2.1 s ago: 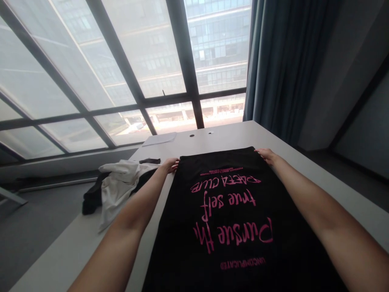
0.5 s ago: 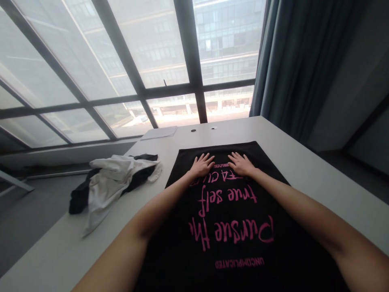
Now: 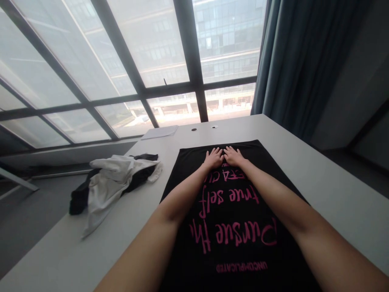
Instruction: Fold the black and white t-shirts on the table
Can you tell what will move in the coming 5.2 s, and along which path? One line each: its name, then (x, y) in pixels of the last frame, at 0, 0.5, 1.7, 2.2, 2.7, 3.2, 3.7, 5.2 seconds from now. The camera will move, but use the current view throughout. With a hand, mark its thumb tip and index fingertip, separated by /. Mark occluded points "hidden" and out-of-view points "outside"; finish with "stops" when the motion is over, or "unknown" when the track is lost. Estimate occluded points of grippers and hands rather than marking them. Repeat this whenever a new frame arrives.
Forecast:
black t-shirt with pink lettering: (231, 217) (231, 218) (237, 241) (237, 253) (235, 230) (235, 234) stops
left hand: (223, 155)/(222, 150) (206, 152)/(205, 147) outside/(204, 241) (160, 272)/(166, 245) outside/(44, 290) (200, 253)/(206, 230) (221, 280)/(224, 251) (192, 239)/(202, 227)
right hand: (225, 154)/(224, 149) (248, 147)/(250, 142) (287, 290)/(278, 266) (365, 285)/(351, 271) unknown

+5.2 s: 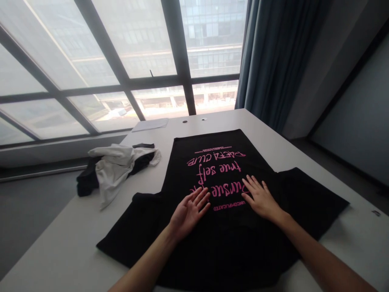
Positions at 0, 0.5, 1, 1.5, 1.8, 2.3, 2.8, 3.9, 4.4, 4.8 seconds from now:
left hand: (195, 194)/(201, 188) (196, 194)/(201, 188) (233, 256)/(241, 227) (240, 270)/(251, 241) outside/(261, 265) (203, 200)/(210, 193) (205, 201)/(210, 195) (202, 199)/(211, 196) (197, 198)/(210, 198) (195, 199)/(210, 197)
right hand: (244, 192)/(243, 179) (251, 186)/(252, 173) (235, 205)/(225, 192) (239, 199)/(231, 185) (236, 204)/(230, 189) (238, 201)/(233, 186) (247, 185)/(236, 183) (260, 179)/(253, 176) (261, 181)/(255, 175) (275, 172)/(268, 167)

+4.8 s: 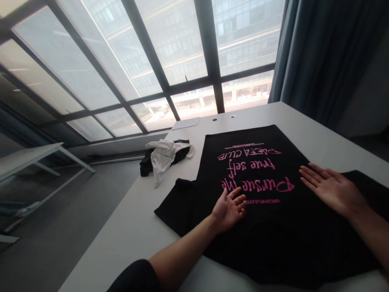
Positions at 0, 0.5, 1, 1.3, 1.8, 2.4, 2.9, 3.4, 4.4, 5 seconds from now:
left hand: (226, 188)/(240, 188) (227, 187)/(241, 188) (228, 187)/(241, 187) (228, 187)/(241, 187) (230, 187)/(241, 186) (281, 221)/(288, 210) outside/(376, 270) outside/(386, 276) unknown
right hand: (322, 170)/(311, 165) (299, 180)/(286, 177) (312, 172)/(300, 167) (294, 185)/(282, 181) (340, 167)/(334, 160) (305, 174)/(298, 170) (312, 173)/(305, 170) (303, 187)/(291, 183) (359, 201)/(341, 197) (299, 169)/(286, 170)

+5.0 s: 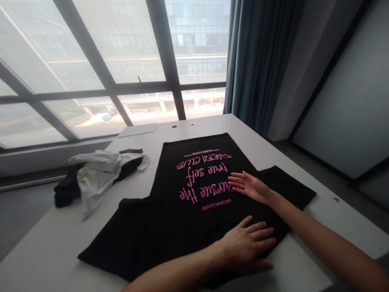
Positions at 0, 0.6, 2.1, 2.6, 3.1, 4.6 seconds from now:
left hand: (276, 270)/(280, 241) (275, 270)/(278, 242) (268, 258)/(275, 243) (273, 266)/(280, 245) (199, 200)/(201, 187) (214, 178)/(212, 169)
right hand: (243, 172)/(234, 173) (246, 154)/(238, 153) (246, 145)/(238, 142) (223, 170)/(219, 172) (237, 180)/(233, 174) (233, 181)/(231, 174)

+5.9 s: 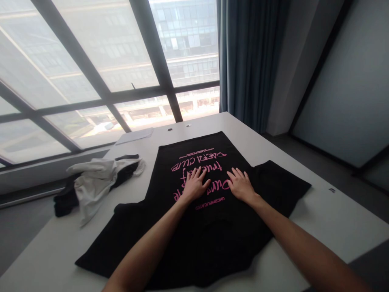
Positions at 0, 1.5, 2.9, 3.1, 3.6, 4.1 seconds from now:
left hand: (210, 181)/(206, 170) (211, 181)/(207, 170) (210, 182)/(213, 175) (211, 184)/(215, 177) (212, 185)/(216, 180) (212, 185)/(217, 181)

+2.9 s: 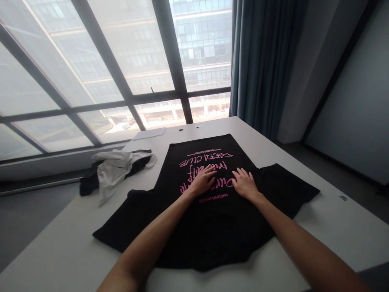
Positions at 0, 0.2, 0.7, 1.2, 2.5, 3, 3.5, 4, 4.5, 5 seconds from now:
left hand: (215, 178)/(218, 171) (216, 179)/(220, 174) (216, 180)/(221, 176) (216, 181)/(221, 177) (217, 182)/(222, 178) (219, 183)/(220, 173) stops

